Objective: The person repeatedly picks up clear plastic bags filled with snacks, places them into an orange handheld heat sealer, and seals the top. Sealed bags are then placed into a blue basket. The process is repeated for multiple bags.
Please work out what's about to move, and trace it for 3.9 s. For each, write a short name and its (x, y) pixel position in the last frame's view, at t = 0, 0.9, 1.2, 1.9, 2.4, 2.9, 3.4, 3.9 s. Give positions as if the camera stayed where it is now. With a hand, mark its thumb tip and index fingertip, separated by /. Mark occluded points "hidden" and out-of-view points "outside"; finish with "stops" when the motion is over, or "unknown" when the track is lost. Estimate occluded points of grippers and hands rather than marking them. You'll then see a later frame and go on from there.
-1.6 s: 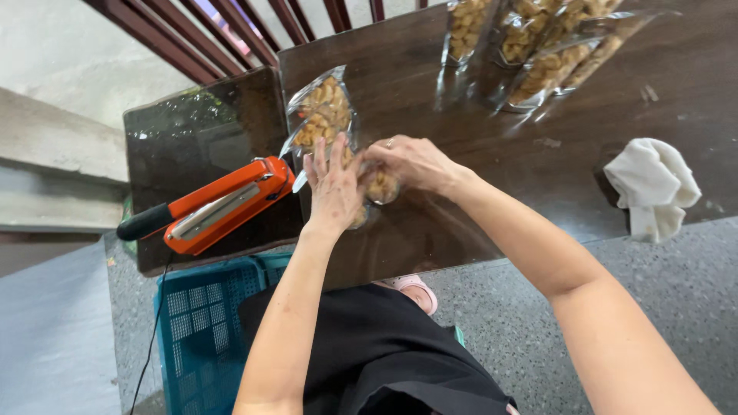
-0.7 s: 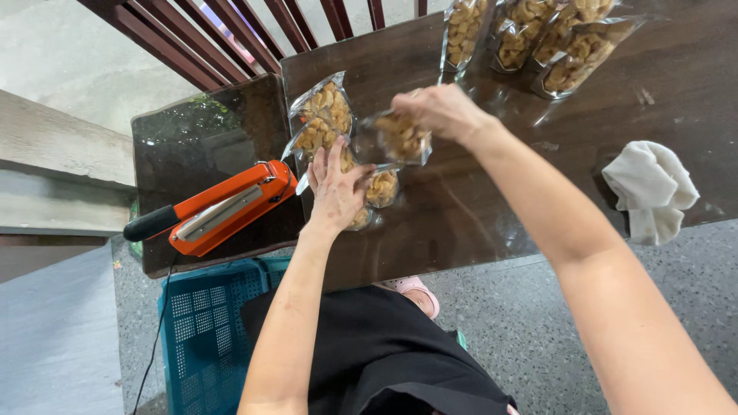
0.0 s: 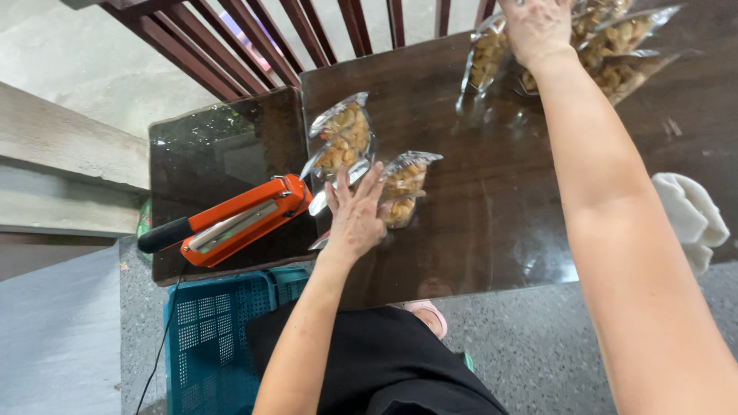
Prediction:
clear snack bag: (487, 55) (385, 150) stops
clear snack bag: (623, 78) (623, 78) (604, 94) (453, 98) (387, 113) stops
clear snack bag: (545, 67) (545, 67) (545, 67) (545, 67) (545, 67) (520, 71) (427, 149) (433, 130)
clear snack bag: (620, 37) (620, 37) (620, 37) (620, 37) (620, 37) (620, 37) (620, 37) (589, 59)
left hand: (388, 208)/(384, 173) (393, 208)/(387, 172) (391, 204)/(386, 174) (387, 199)/(394, 192) (386, 200)/(391, 191) (381, 205)/(389, 194) (376, 206)/(390, 193) (378, 200)/(391, 187)
right hand: (518, 22)/(508, 6) (386, 158)/(375, 126) (635, 64)/(631, 20) (466, 70)/(459, 65) (461, 66)/(440, 45) (543, 43)/(533, 40) (426, 139)/(416, 129) (620, 40)/(619, 8)

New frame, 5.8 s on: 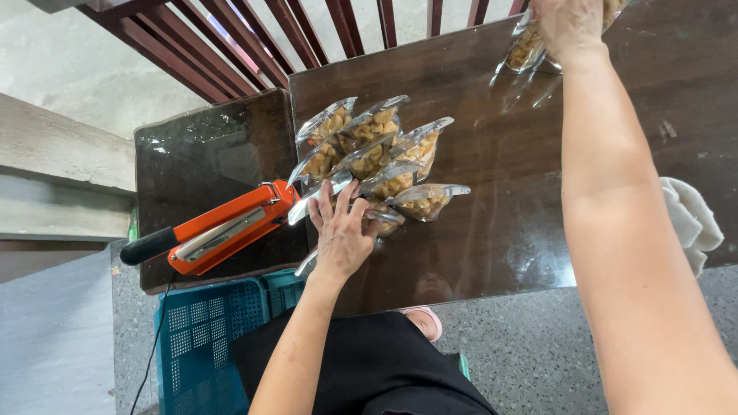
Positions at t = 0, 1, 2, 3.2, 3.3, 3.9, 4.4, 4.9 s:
orange heat sealer: (228, 228) (228, 228) (228, 228) (228, 228) (228, 228) (228, 228) (236, 217) (249, 213)
clear snack bag: (569, 54) (569, 54) (570, 45) (326, 383) (271, 402) (232, 336) (194, 295) (192, 288)
clear snack bag: (424, 201) (424, 201) (430, 211) (418, 242) (418, 242) (418, 242) (418, 242) hidden
clear snack bag: (526, 46) (477, 161) (450, 196) (450, 196) (450, 196) (450, 196) (450, 196) hidden
left hand: (377, 225)/(368, 209) (371, 225)/(365, 210) (417, 229)/(431, 199) (329, 335)/(331, 307) (262, 341)/(276, 315) (171, 281)/(179, 274) (152, 190)/(146, 187) (163, 201)/(170, 201)
right hand: (550, 6)/(549, 10) (479, 130)/(468, 123) (605, 17)/(603, 4) (348, 340)/(324, 326) (288, 348)/(267, 326) (266, 322)/(280, 287) (219, 283)/(249, 258) (215, 275)/(245, 253)

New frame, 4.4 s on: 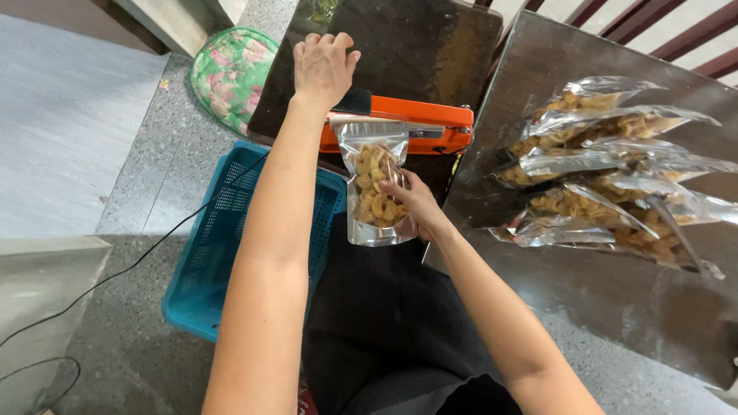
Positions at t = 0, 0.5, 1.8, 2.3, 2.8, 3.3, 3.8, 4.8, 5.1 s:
orange heat sealer: (394, 123) (405, 126) (412, 126) (412, 127) (413, 127) (414, 125) (401, 116) (390, 132) (390, 132)
clear snack bag: (376, 184) (379, 179) (382, 177) (381, 178) (382, 179) (383, 177) (363, 208) (303, 300) (309, 299)
left hand: (356, 51)/(349, 44) (352, 68)/(351, 72) (355, 76)/(357, 79) (356, 78)/(356, 74) (357, 79)/(355, 73) (358, 77)/(354, 70) (343, 103)/(336, 82) (318, 269)/(318, 265) (325, 277)/(323, 264)
right hand: (383, 183)/(396, 171) (384, 174)/(395, 165) (388, 175)/(402, 165) (388, 176)/(402, 166) (389, 177)/(403, 167) (389, 176)/(403, 166) (371, 222)/(383, 186) (387, 226)/(388, 197) (389, 224)/(390, 199)

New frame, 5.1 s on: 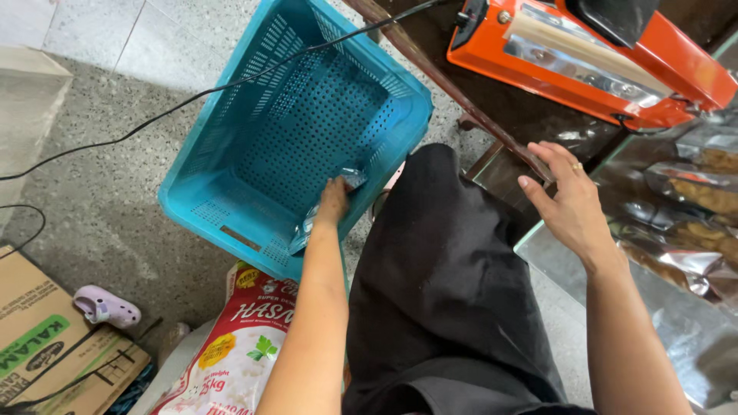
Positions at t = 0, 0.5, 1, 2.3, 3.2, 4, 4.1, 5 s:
orange heat sealer: (594, 60) (594, 60) (594, 60) (568, 33) (567, 30) (567, 29) (567, 30) (574, 31)
clear snack bag: (324, 212) (365, 211) stops
clear snack bag: (675, 263) (675, 263) (684, 194) (491, 111) stops
left hand: (344, 190)/(344, 174) (505, 158)/(511, 141) outside outside outside outside outside outside
right hand: (522, 180)/(535, 145) (615, 213)/(624, 188) outside (584, 107)/(551, 103) (583, 106)/(557, 100) stops

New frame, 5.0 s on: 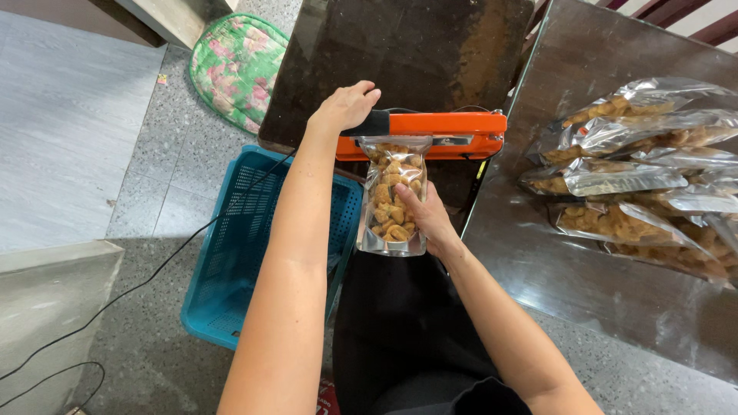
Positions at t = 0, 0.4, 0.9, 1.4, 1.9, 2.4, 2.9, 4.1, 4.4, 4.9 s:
orange heat sealer: (417, 133) (414, 147) (414, 147) (414, 147) (414, 147) (414, 147) (414, 147) (423, 141) stops
clear snack bag: (393, 196) (388, 217) (331, 220) (342, 257) (345, 263) hidden hidden hidden hidden hidden
clear snack bag: (586, 180) (586, 180) (586, 180) (586, 180) (586, 180) (586, 180) (547, 174) (402, 200) stops
left hand: (375, 90)/(367, 84) (388, 93)/(379, 69) (286, 225)/(287, 226) (326, 254)/(323, 250) (342, 272)/(337, 256) (461, 200)/(465, 177) (542, 162)/(553, 147) (393, 99)/(379, 97) (391, 100)/(382, 99) (395, 101)/(384, 101)
right hand: (400, 185)/(407, 179) (393, 222)/(396, 203) (350, 250)/(348, 201) (353, 254)/(344, 225) (366, 243)/(361, 221) (459, 217)/(461, 201) (533, 243)/(536, 225) (419, 187)/(405, 185) stops

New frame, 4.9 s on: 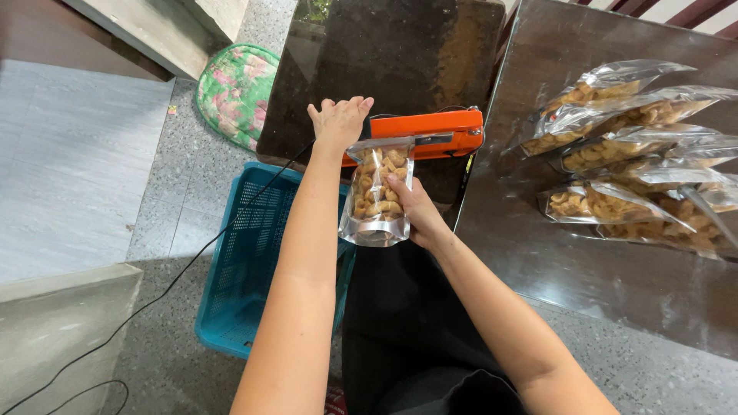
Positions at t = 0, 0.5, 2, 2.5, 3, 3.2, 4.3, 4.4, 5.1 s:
orange heat sealer: (405, 135) (405, 134) (402, 134) (405, 150) stops
clear snack bag: (378, 193) (378, 192) (374, 192) (383, 231) (383, 260) (376, 266) (341, 255) (351, 256) (346, 252)
left hand: (368, 101)/(360, 102) (380, 107)/(365, 112) (379, 106)/(357, 101) (373, 158)/(362, 126) (336, 178)/(334, 196) (349, 203)/(331, 199) (334, 247)/(337, 231) (345, 257)/(344, 239) (344, 254)/(336, 236)
right hand: (390, 174)/(380, 173) (389, 176)/(382, 174) (385, 177)/(377, 177) (395, 223)/(389, 211) (396, 258)/(393, 235) (386, 265)/(384, 240) (394, 243)/(390, 225) (399, 241)/(396, 225) (426, 219)/(422, 205)

